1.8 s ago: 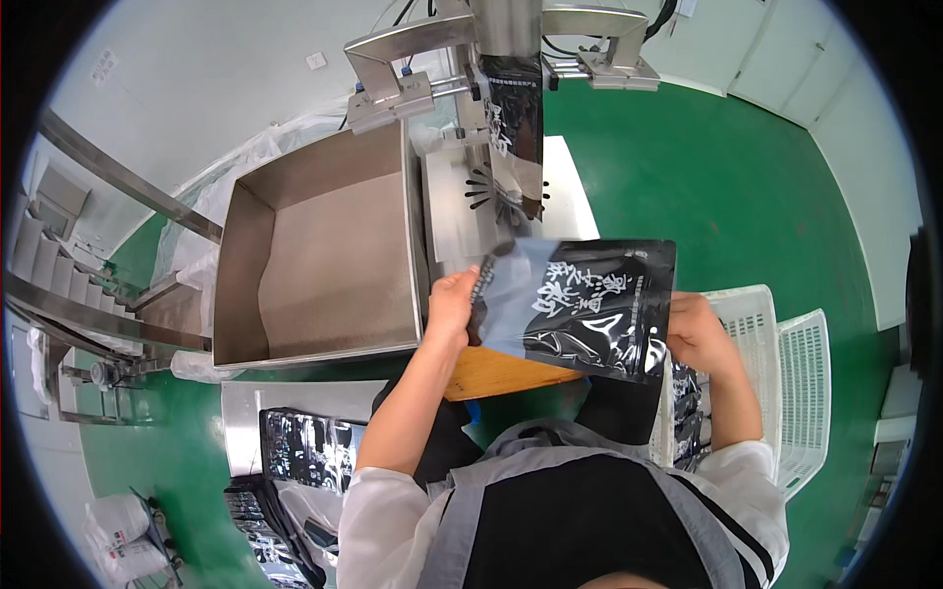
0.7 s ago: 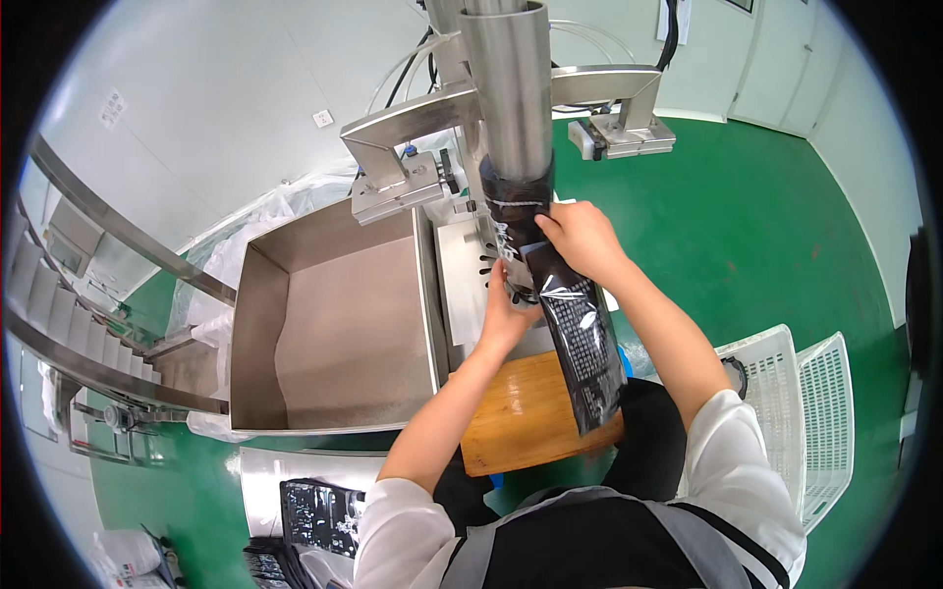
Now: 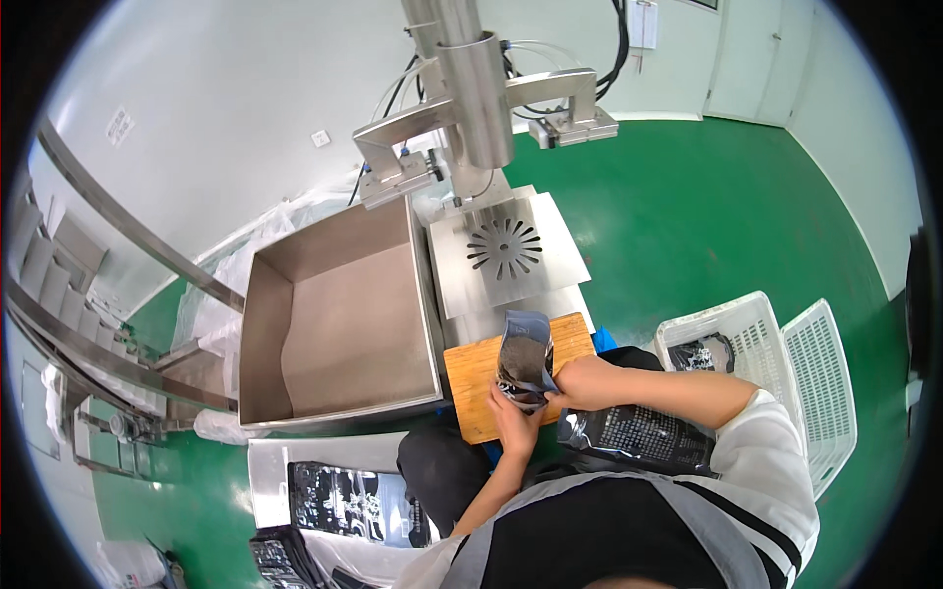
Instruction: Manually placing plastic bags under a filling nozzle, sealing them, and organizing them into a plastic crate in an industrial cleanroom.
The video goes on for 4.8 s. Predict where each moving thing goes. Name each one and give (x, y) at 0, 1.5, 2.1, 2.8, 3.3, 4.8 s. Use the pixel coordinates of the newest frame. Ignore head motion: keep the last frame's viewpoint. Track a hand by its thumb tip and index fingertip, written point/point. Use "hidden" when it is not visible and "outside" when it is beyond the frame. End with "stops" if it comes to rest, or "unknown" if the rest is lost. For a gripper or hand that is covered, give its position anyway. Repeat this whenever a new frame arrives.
black printed plastic pouch: (634, 437) (557, 230) (506, 190) (509, 181) stops
left hand: (542, 404)/(496, 380) (493, 228)/(502, 219) (471, 202)/(471, 188) (454, 244)/(457, 243) (470, 250)/(458, 231) (512, 400)/(471, 363)
right hand: (553, 398)/(569, 394) (529, 164)/(540, 178) (519, 190)/(535, 202) (524, 186)/(541, 203) (598, 208)/(594, 200) (507, 337)/(504, 331)

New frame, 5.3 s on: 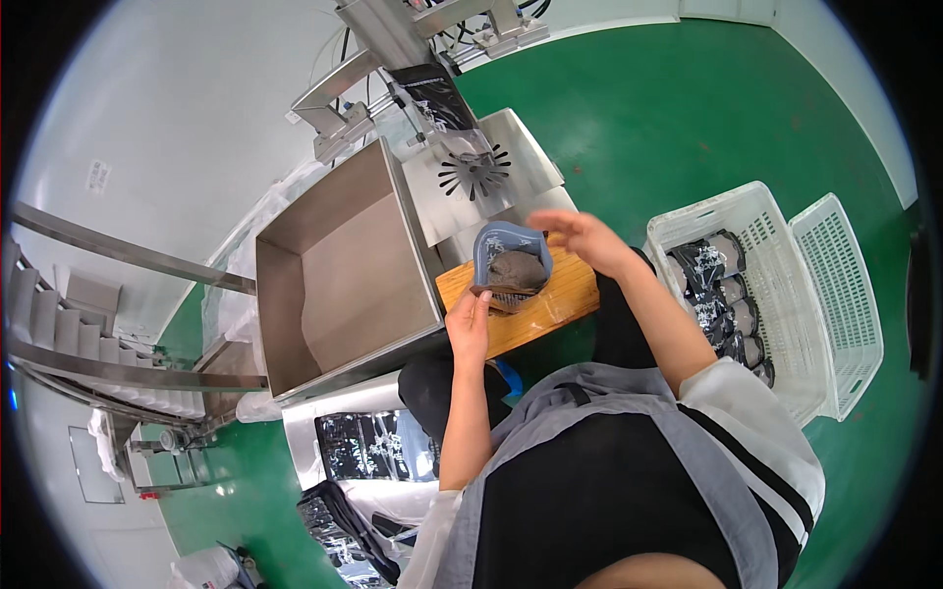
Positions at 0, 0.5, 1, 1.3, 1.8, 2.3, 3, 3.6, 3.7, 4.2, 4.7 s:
black printed plastic pouch: (511, 268) (502, 263) (510, 275) (506, 282) (511, 277) (508, 301) (526, 308) (735, 250) (740, 268) (723, 279) hidden
left hand: (485, 292)/(485, 287) (467, 282)/(472, 277) (474, 255)/(487, 256) (515, 238)/(515, 237) (489, 293)/(489, 298) (464, 311)/(461, 308) (452, 311)/(444, 311) (429, 245)/(430, 236) (391, 288)/(390, 282) (395, 451)/(380, 457) (445, 442)/(430, 432)
right hand: (551, 232)/(533, 211) (537, 225)/(533, 233) (523, 216)/(529, 240) (519, 219)/(525, 240) (513, 213)/(522, 228) (501, 256)/(508, 248) (558, 291)/(571, 284) (763, 248)/(774, 256) (738, 293)/(741, 293) (718, 307)/(728, 299) (699, 233)/(696, 232)

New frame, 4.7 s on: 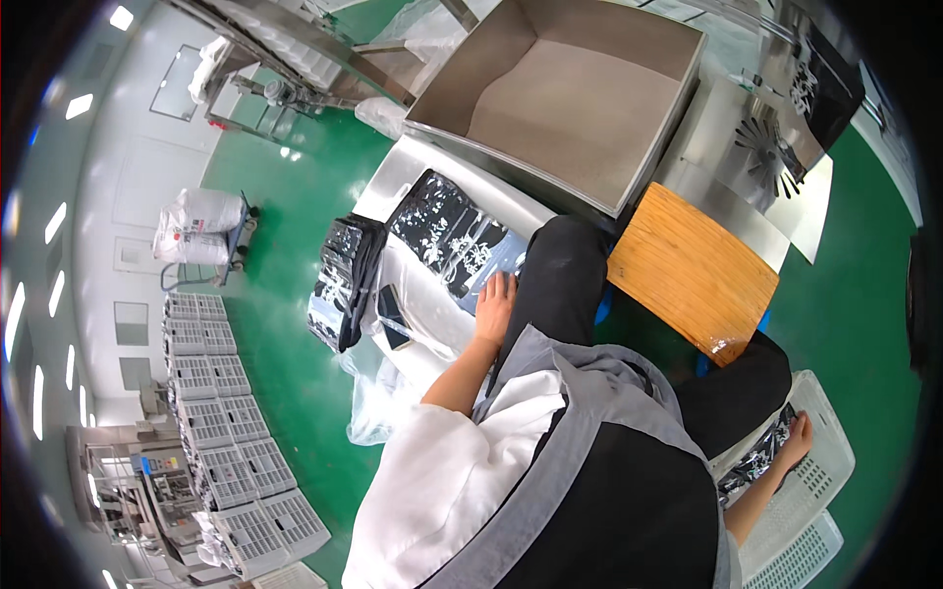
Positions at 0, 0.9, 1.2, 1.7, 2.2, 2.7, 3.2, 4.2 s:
black printed plastic pouch: (454, 239) (445, 221) (447, 227) (477, 227) (505, 260) (491, 240) (621, 159) (745, 249)
stack of flat black pouches: (457, 243) (457, 243) (462, 259) (435, 304) (450, 276) (446, 271) (453, 254) (453, 254)
left hand: (512, 294)/(511, 274) (466, 273)/(456, 274) (456, 262)/(425, 270) (443, 224)/(437, 211) (479, 233)/(488, 218) (438, 260)/(432, 230) (547, 243)/(543, 228) (759, 300)/(744, 298)
right hand: (803, 420)/(802, 415) (662, 287)/(658, 275) (498, 264)/(490, 233) (467, 319)/(478, 286) (493, 260)/(484, 235) (501, 198)/(506, 199) (660, 123)/(650, 135) (796, 303)/(803, 293)

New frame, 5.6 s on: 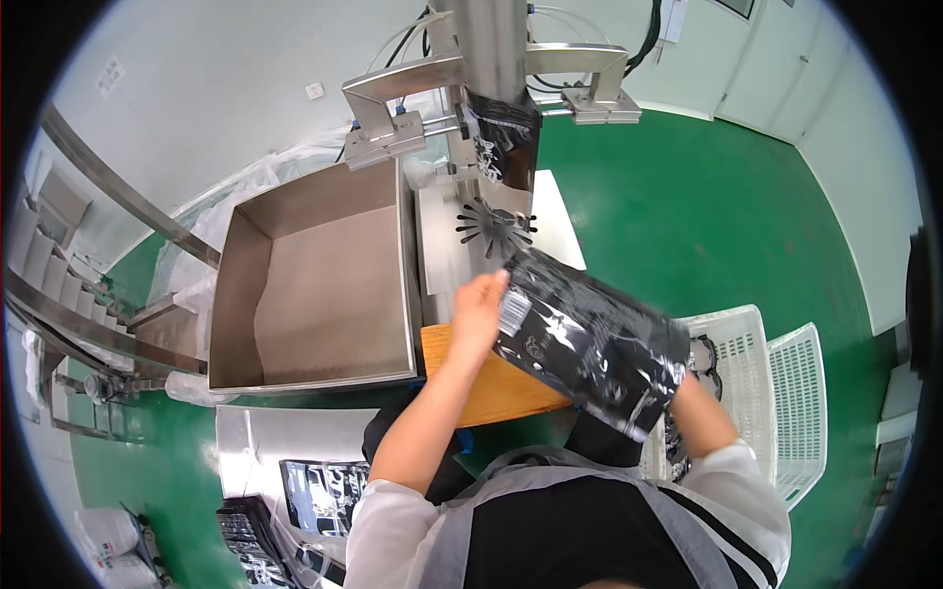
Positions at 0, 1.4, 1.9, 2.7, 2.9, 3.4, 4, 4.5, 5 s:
black printed plastic pouch: (504, 144) (504, 144) (484, 202) (513, 356) stops
black printed plastic pouch: (592, 342) (562, 281) (579, 336) (640, 412) (643, 381) (591, 265) (498, 158) (495, 153) (502, 149)
left hand: (502, 275)/(503, 295) (473, 232)/(463, 220) (517, 278)/(465, 244) (447, 353)/(418, 312) (493, 270)/(522, 244) (525, 233)/(543, 226) (484, 152)/(475, 141) (411, 173)/(405, 172) (446, 379)/(436, 344)
right hand: (615, 376)/(614, 356) (540, 199)/(562, 191) (494, 217)/(527, 233) (552, 395)/(556, 381) (555, 345)/(560, 324) (565, 165)/(579, 187) (515, 177)/(537, 147) (517, 178)/(534, 190) (507, 327)/(473, 297)

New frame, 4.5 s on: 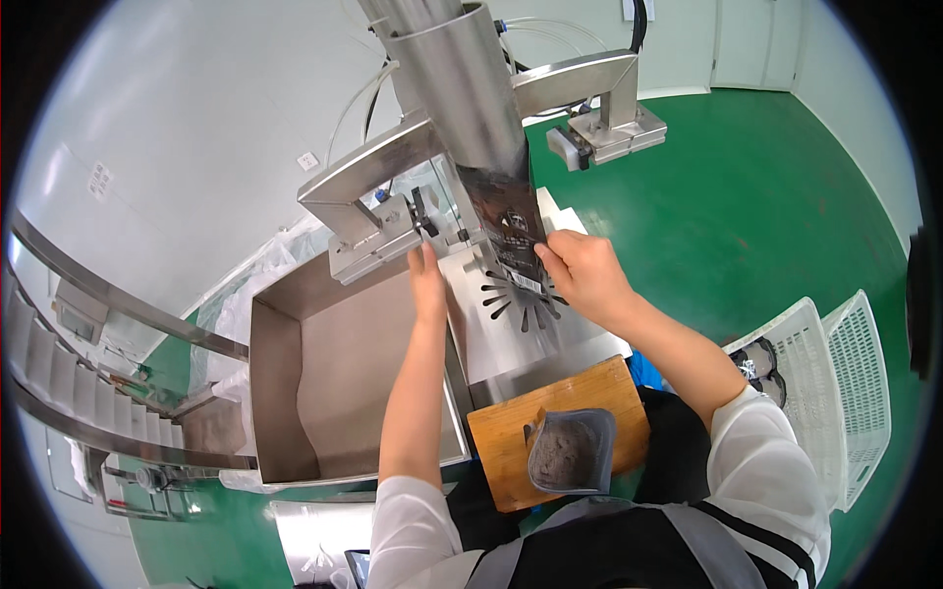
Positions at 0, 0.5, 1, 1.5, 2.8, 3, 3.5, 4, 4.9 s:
black printed plastic pouch: (570, 451) (570, 441) (564, 438) (540, 422) (563, 433) (565, 433) (586, 469) (570, 474) (779, 412)
left hand: (422, 247)/(417, 244) (501, 470)/(485, 434) (572, 456)/(522, 438) (522, 446)/(525, 444) (562, 429)/(559, 431) (539, 473)/(538, 475) (535, 475)/(529, 473) (496, 481)/(493, 480) (600, 452)/(600, 449)
right hand: (540, 246)/(562, 257) (558, 421)/(515, 399) (544, 410)/(558, 401) (582, 407)/(569, 396) (570, 360)/(574, 373) (580, 363)/(584, 377) (573, 467)/(575, 446) (613, 457)/(618, 444) (776, 459)/(774, 456)

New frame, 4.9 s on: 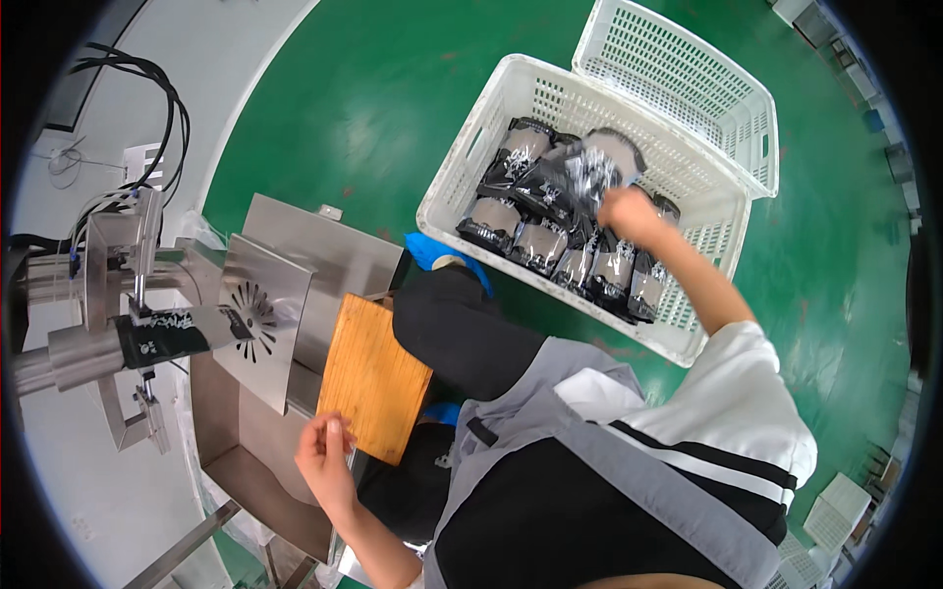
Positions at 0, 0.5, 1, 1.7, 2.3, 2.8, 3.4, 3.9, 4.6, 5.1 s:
black printed plastic pouch: hidden hidden (430, 550) (434, 539) (325, 582) (314, 528) (290, 476) (340, 402) (329, 418) (273, 405)
left hand: (332, 424)/(337, 417) (336, 533)/(336, 532) (449, 521)/(443, 522) (430, 528)/(442, 526) (346, 537)/(359, 546) (331, 476)/(341, 483) (335, 455)/(337, 462) (454, 431)/(444, 433) (276, 421)/(298, 427) (259, 428)/(275, 428)
right hand: (612, 219)/(606, 218) (609, 200)/(609, 185) (445, 170)/(437, 163) (358, 409)/(349, 402) (367, 546)/(327, 547) (340, 480)/(336, 471) (366, 434)/(350, 443) (335, 389)/(308, 368) (346, 441)/(281, 369) (342, 347)/(318, 364)

